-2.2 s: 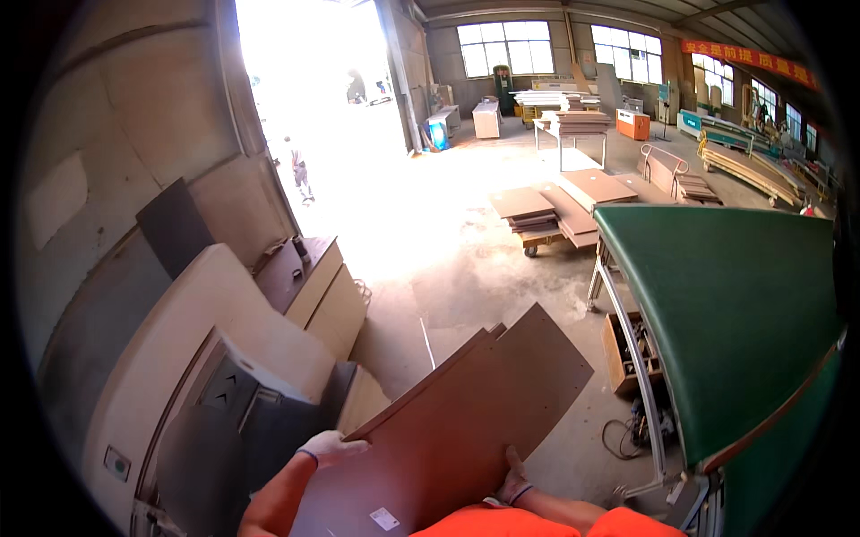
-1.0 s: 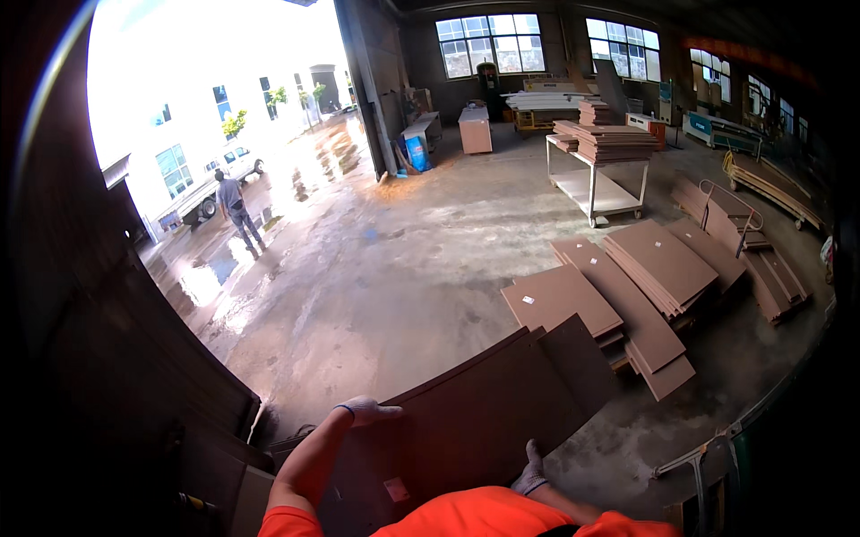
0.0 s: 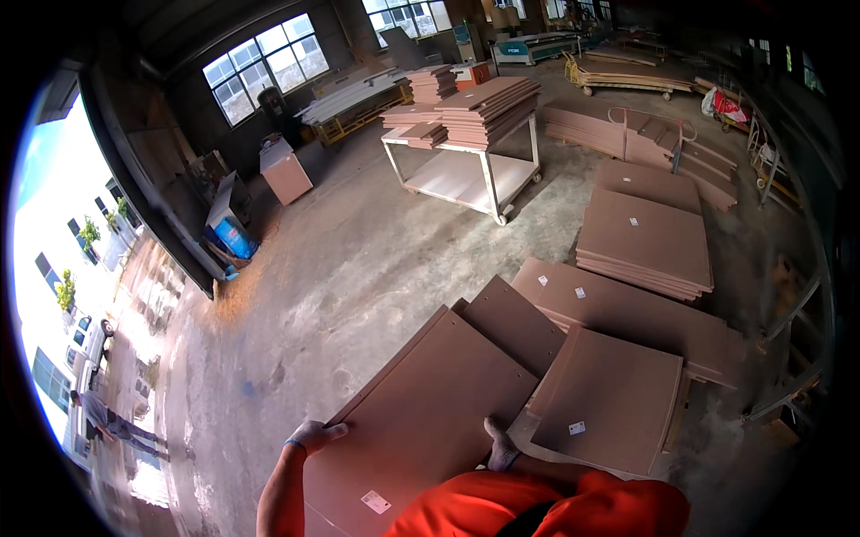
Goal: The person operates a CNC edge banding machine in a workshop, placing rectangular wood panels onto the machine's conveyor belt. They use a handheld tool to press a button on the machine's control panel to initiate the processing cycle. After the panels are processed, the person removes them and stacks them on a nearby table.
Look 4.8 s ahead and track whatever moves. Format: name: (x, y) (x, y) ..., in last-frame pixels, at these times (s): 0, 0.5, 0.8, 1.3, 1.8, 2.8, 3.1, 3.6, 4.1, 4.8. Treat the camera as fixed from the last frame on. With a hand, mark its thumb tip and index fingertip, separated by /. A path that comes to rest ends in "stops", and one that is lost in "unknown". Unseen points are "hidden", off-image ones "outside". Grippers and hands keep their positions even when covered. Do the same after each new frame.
stack of brown wood panels: (423, 409) (398, 232) (416, 159) (458, 95) (483, 85) (474, 89) hidden hidden hidden hidden
left hand: (346, 429)/(330, 436) (337, 249)/(334, 257) (373, 165)/(368, 177) (432, 97)/(432, 105) (463, 88)/(465, 91) (446, 82)/(446, 82) (445, 158)/(454, 161) (456, 268)/(476, 282) (497, 460)/(509, 475) (621, 521)/(621, 513)
right hand: (490, 416)/(473, 419) (440, 252)/(434, 256) (451, 168)/(454, 178) (489, 92)/(493, 98) (499, 88)/(504, 94) (465, 175)/(477, 190) (406, 234)/(404, 247) (366, 336)/(361, 349) (357, 351)/(361, 352) outside

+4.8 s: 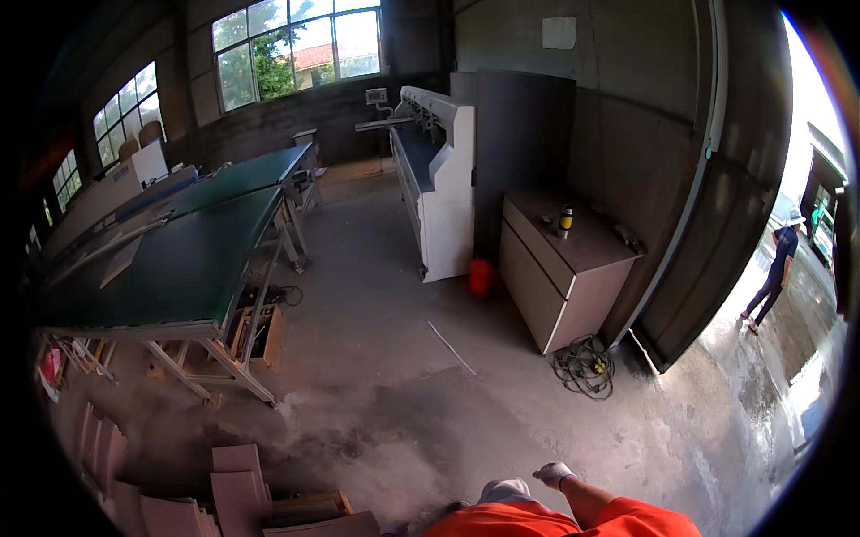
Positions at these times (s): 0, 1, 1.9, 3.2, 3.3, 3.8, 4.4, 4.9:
left hand: (419, 508)/(414, 510) (311, 309)/(309, 317) (335, 225)/(332, 232) (341, 159)/(340, 161) (348, 145)/(347, 147) (371, 126)/(371, 127) (383, 124)/(383, 124) (377, 129)/(376, 130)
right hand: (534, 477)/(542, 478) (397, 259)/(400, 264) (390, 185)/(394, 189) (401, 127)/(407, 130) (405, 127)/(409, 131) (412, 128)/(418, 127) (381, 125)/(380, 127) (387, 127)/(387, 129)

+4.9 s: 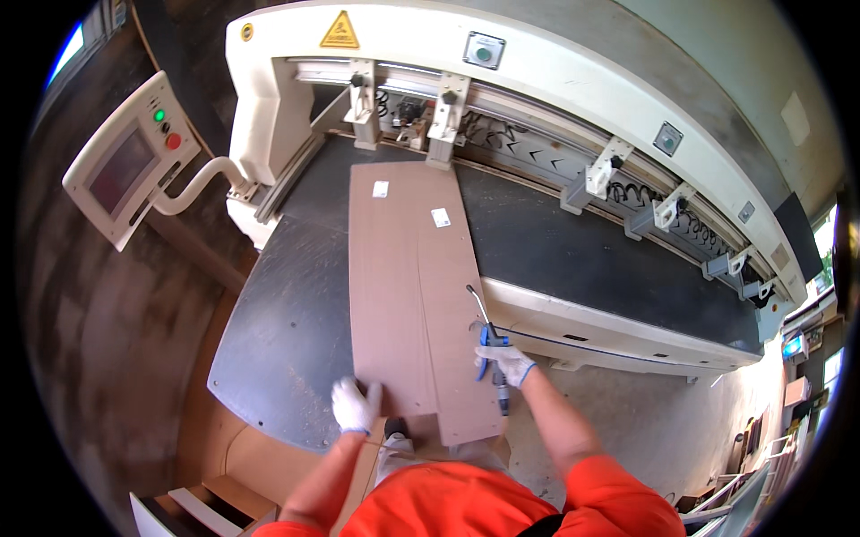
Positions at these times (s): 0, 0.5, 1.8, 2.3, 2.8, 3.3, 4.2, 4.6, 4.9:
longer narrow brown panel: (450, 298) (485, 260) (465, 196) (474, 188) (473, 185) (487, 190) stops
shorter narrow brown panel: (386, 289) (440, 290) (453, 241) (457, 229) (455, 226) (466, 229) stops
blue air blow gun: (493, 346) (587, 267) (580, 224) (581, 220) (586, 249) (658, 216) (682, 247) (664, 334) (683, 415)
left hand: (375, 383)/(356, 384) (470, 369)/(472, 372) (463, 277)/(469, 294) (453, 261)/(456, 272) (459, 258)/(462, 267) (451, 256)/(455, 265) (461, 397)/(454, 402) (464, 502)/(462, 502) (517, 496)/(519, 495)
right hand: (476, 349)/(479, 350) (530, 294)/(533, 295) (574, 254)/(577, 244) (573, 245)/(576, 237) (573, 284)/(581, 280) (645, 224)/(648, 225) (621, 259)/(618, 259) (580, 328)/(581, 326) (604, 388)/(602, 383)

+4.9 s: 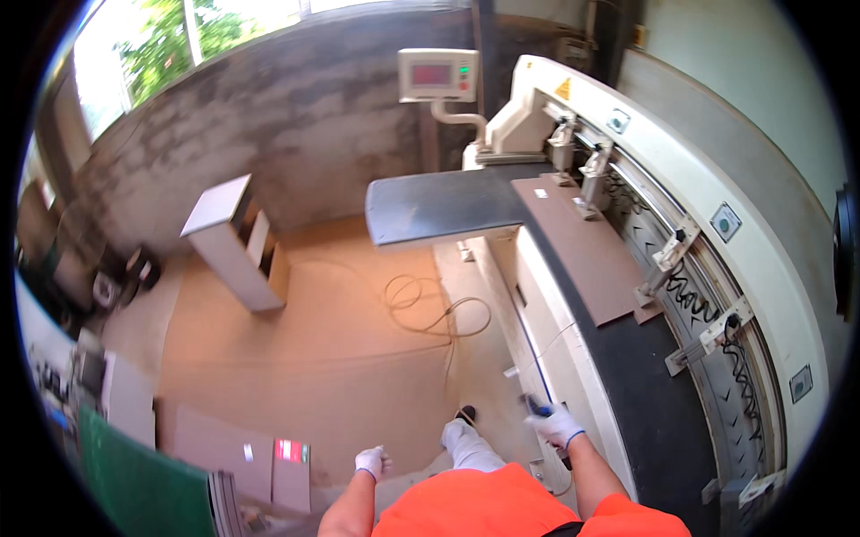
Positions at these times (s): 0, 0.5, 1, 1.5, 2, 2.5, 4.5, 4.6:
blue air blow gun: (543, 412) (472, 522) outside outside outside outside (581, 519) (572, 522)
left hand: (379, 447)/(381, 451) outside outside outside outside outside outside outside
right hand: (533, 422)/(538, 425) (495, 529)/(493, 520) outside outside outside outside (575, 508)/(573, 512) (559, 520)/(560, 521)

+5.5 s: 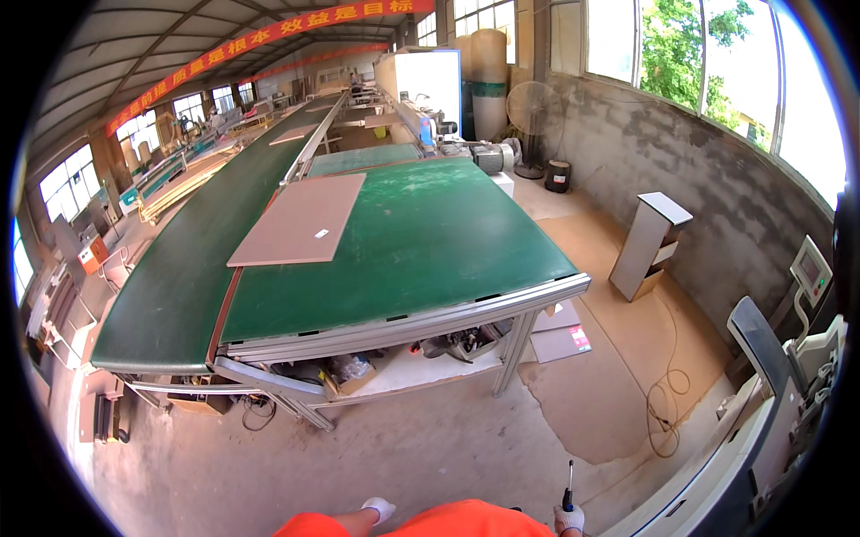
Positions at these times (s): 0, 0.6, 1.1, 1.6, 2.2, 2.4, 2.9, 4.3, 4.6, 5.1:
longer narrow brown panel: (788, 448) (788, 448) (788, 448) (788, 448) (788, 448) (788, 448) (788, 448) (785, 363) (782, 365) (787, 348)
shorter narrow brown panel: (770, 454) (770, 454) (770, 454) (770, 454) (770, 454) (770, 454) (770, 454) (760, 376) (761, 382) (771, 379)
blue air blow gun: (568, 503) (638, 531) outside (705, 482) (732, 469) (744, 460) (774, 468) (776, 394) (765, 382) (762, 387)
left hand: (399, 507)/(390, 507) (509, 483)/(502, 485) (544, 459)/(534, 458) (587, 412)/(586, 412) (568, 416)/(562, 415) (587, 406)/(584, 403) (700, 406)/(696, 409) (766, 386)/(759, 389) (771, 340)/(774, 332) (758, 339)/(764, 333)
right hand: (557, 506)/(562, 509) (636, 523)/(633, 525) (664, 534)/outside (704, 474)/(694, 481) (732, 460)/(724, 465) (746, 451)/(737, 457) (776, 460)/(772, 466) (773, 389)/(771, 392) (767, 377)/(761, 378) (764, 383)/(759, 384)

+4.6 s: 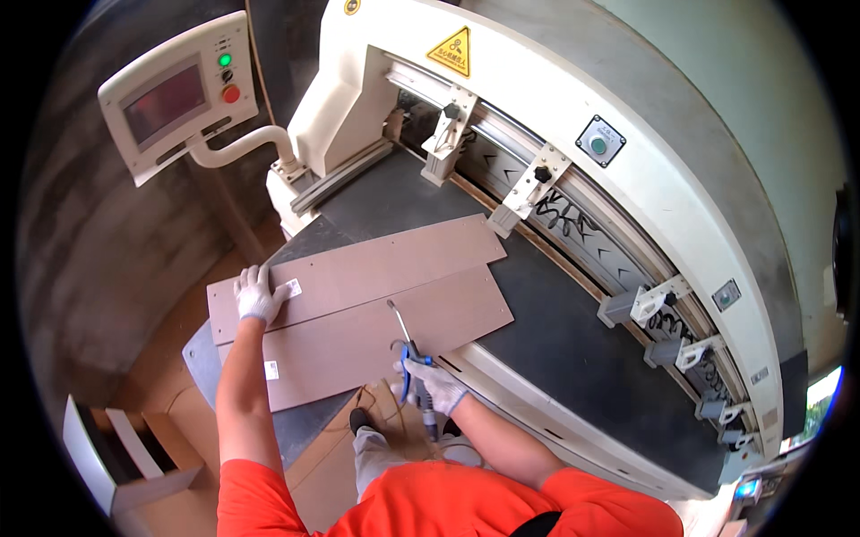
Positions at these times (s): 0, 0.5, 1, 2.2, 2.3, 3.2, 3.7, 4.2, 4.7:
shorter narrow brown panel: (386, 338) (404, 336) (416, 318) (412, 307) stops
blue air blow gun: (417, 365) (429, 373) (431, 355) (499, 345) (524, 309) (530, 384) (516, 421) (511, 449) (543, 462)
left hand: (286, 287)/(265, 266) (297, 360)/(276, 326) (283, 378)/(263, 351) (272, 362)/(258, 340) (269, 364)/(254, 343) (272, 358)/(257, 336) (352, 429)/(323, 418) (419, 520)/(414, 520) outside
right hand: (409, 362)/(401, 369) (418, 367)/(413, 375) (420, 350)/(416, 359) (488, 332)/(488, 342) (513, 301)/(519, 311) (512, 379)/(518, 387) (517, 437)/(526, 426) (517, 458)/(525, 452) (540, 472)/(545, 470)

